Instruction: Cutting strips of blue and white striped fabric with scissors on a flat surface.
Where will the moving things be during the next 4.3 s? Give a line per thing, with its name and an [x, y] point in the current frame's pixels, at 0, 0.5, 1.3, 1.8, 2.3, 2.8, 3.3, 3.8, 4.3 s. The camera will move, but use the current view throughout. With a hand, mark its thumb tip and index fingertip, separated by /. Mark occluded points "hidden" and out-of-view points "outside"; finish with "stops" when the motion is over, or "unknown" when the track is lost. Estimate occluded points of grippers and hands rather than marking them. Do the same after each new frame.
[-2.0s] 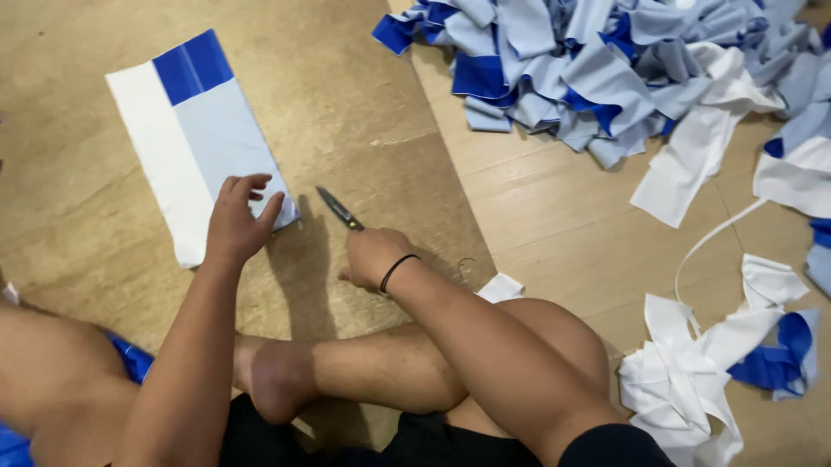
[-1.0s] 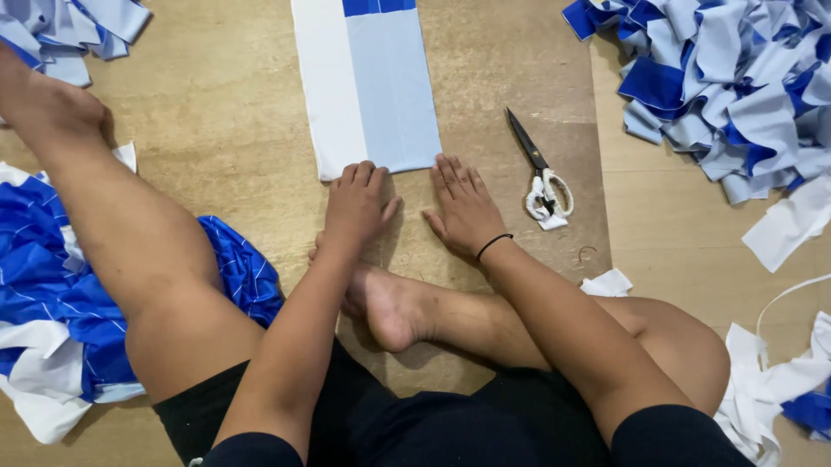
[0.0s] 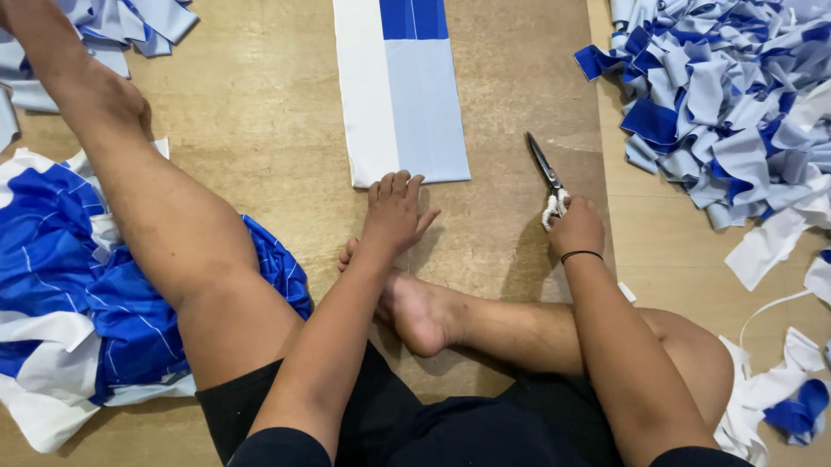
white-handled scissors: [552, 182] [554, 181] [564, 202] [466, 229] [446, 221] [446, 208] [442, 184] [439, 169] [437, 137]
left hand: [436, 209]/[415, 173] [409, 182]/[402, 152] [414, 182]/[405, 151] [418, 183]/[416, 171] stops
right hand: [552, 218]/[568, 202] [552, 219]/[568, 206] [553, 239]/[563, 239] [464, 252]/[470, 270] [429, 234]/[447, 258] [428, 224]/[450, 250] [423, 202]/[450, 227] [417, 187]/[432, 199] [419, 159]/[441, 181]

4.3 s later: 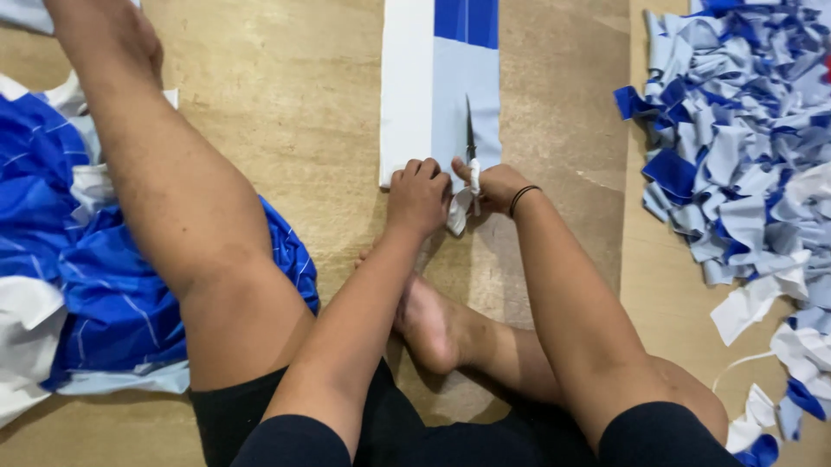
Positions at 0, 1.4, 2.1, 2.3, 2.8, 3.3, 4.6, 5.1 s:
white-handled scissors: [471, 152] [470, 92] [475, 71] [477, 63] [479, 45] [549, 242] [546, 271] [546, 271]
light and dark blue fabric strip: hidden hidden hidden hidden [498, 35] [557, 200] [668, 253] [748, 219]
left hand: [449, 192]/[447, 187] [452, 201]/[449, 190] [458, 206]/[455, 195] [456, 210]/[454, 200] [457, 206]/[453, 196] [464, 208]/[459, 195] [631, 235]/[630, 231] [742, 227]/[755, 214]
right hand: [452, 172]/[466, 197] [451, 105]/[467, 129] [454, 81]/[472, 102] [459, 66]/[475, 94] [459, 55]/[475, 78] [522, 275]/[550, 289] [674, 267]/[675, 260] [793, 271]/[783, 268]

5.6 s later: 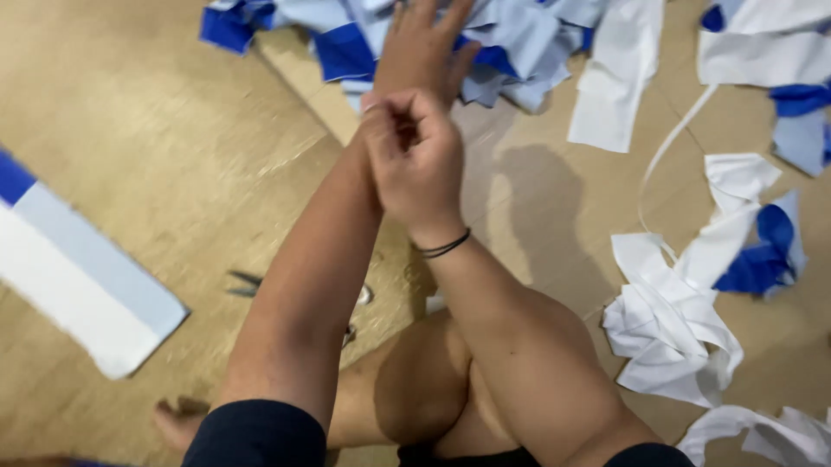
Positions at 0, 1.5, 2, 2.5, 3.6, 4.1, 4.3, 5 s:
white-handled scissors: [255, 285] [255, 285] [255, 285] [255, 285] [255, 285] [255, 285] [255, 285] [326, 290]
folded white and blue fabric panel: [68, 269] outside outside hidden [65, 237] [26, 265] [8, 278] outside
left hand: [472, 52]/outside outside unknown
right hand: [368, 106]/[378, 118] outside outside outside/[8, 454] [222, 243]/[232, 232] [194, 266]/[209, 251] [200, 296]/[202, 275] [358, 334]/[349, 291]

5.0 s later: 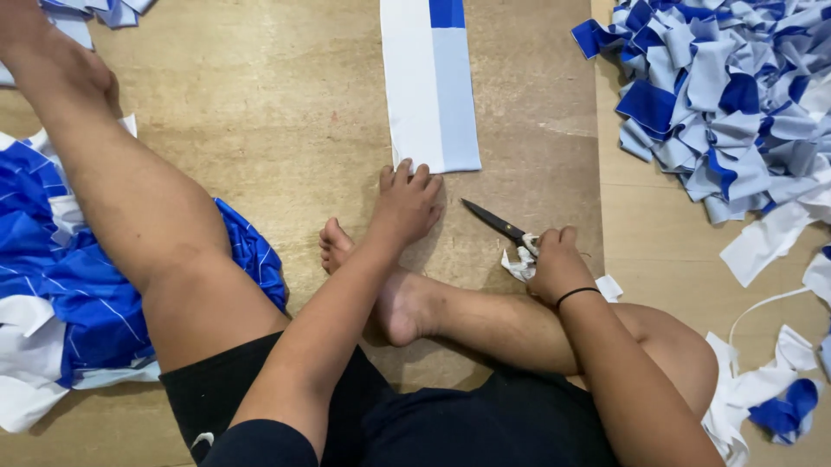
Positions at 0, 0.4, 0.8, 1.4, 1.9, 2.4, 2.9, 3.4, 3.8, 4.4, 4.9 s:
white-handled scissors: [517, 235] [524, 237] [521, 231] [477, 242] [457, 233] [454, 221] [446, 210] [442, 197] [441, 184] [436, 146] [420, 123]
left hand: [436, 208]/[435, 175] [443, 208]/[433, 170] [447, 211]/[434, 169] [426, 180]/[431, 154] [431, 183]/[430, 152] [432, 183]/[430, 152] [432, 185]/[430, 154] stops
right hand: [530, 276]/[544, 244] [532, 279]/[544, 256] [522, 270]/[531, 262] [468, 266]/[475, 279] [440, 243]/[455, 266] [436, 235]/[457, 262] [430, 228]/[454, 252] [431, 217]/[458, 242] [430, 202]/[457, 226] [428, 174]/[442, 196] [423, 157]/[444, 179]

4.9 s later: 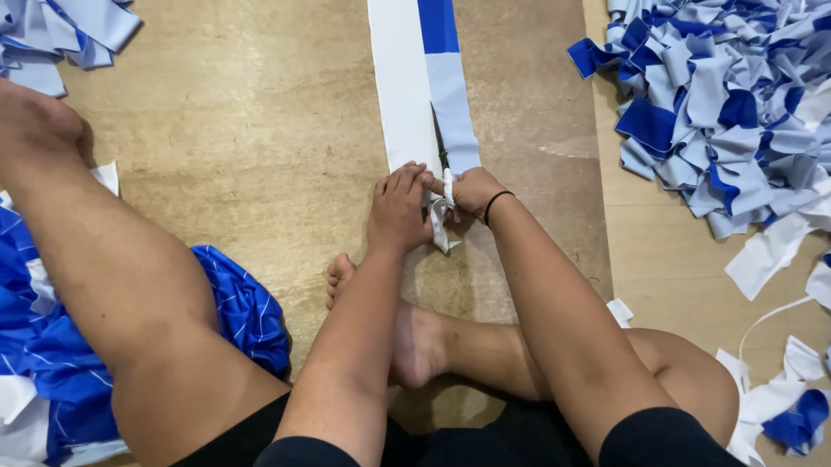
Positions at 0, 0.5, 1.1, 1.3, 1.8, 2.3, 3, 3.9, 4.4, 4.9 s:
white-handled scissors: [444, 158] [435, 127] [428, 109] [425, 91] [421, 69] [415, 37] [416, 22] [413, 46] [513, 234] [518, 237]
left hand: [433, 210]/[426, 174] [430, 206]/[425, 171] [433, 207]/[425, 172] [433, 205]/[425, 171] [432, 202]/[427, 168] [432, 200]/[427, 165] [433, 203]/[428, 171] [430, 201]/[425, 169] [431, 204]/[425, 172] [464, 104]/[456, 61]
right hand: [422, 177]/[442, 199] [418, 145]/[440, 170] [411, 129]/[435, 153] [408, 111]/[434, 137] [406, 92]/[430, 112] [404, 56]/[430, 87] [401, 41]/[428, 66] [406, 95]/[426, 108] [523, 261]/[526, 258] [497, 282]/[517, 265]

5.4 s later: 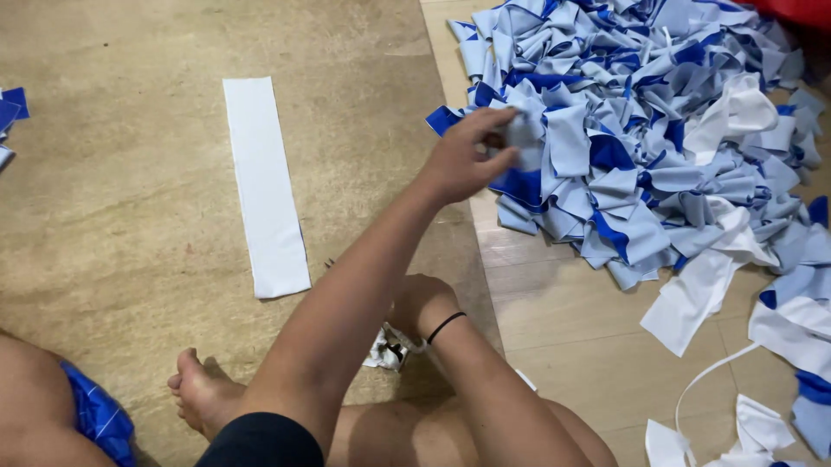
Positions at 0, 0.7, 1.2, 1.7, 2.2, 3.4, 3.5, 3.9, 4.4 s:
white-handled scissors: [379, 324] [381, 287] [372, 266] [368, 267] [448, 302] stops
light and dark blue fabric strip: [523, 140] [571, 231] [571, 231] [571, 231] hidden hidden hidden hidden hidden
large blue fabric with thin white stripes: [97, 413] [97, 413] [97, 413] [97, 413] [97, 413] [42, 360] [254, 277] [404, 246] [396, 223]
left hand: [506, 149]/[507, 115] [86, 320]/[70, 302] [300, 320]/[271, 271] [292, 284]/[289, 278] [281, 307]/[266, 297] [305, 331]/[288, 308] [303, 360]/[292, 340] [334, 339]/[332, 314] [368, 280]/[371, 233]
right hand: [376, 308]/[400, 303] [369, 335]/[384, 287] [353, 326]/[359, 269] [352, 337]/[353, 276] [114, 401]/[120, 370] outside outside/[90, 448] [557, 274]/[568, 237] [479, 458]/[590, 349]

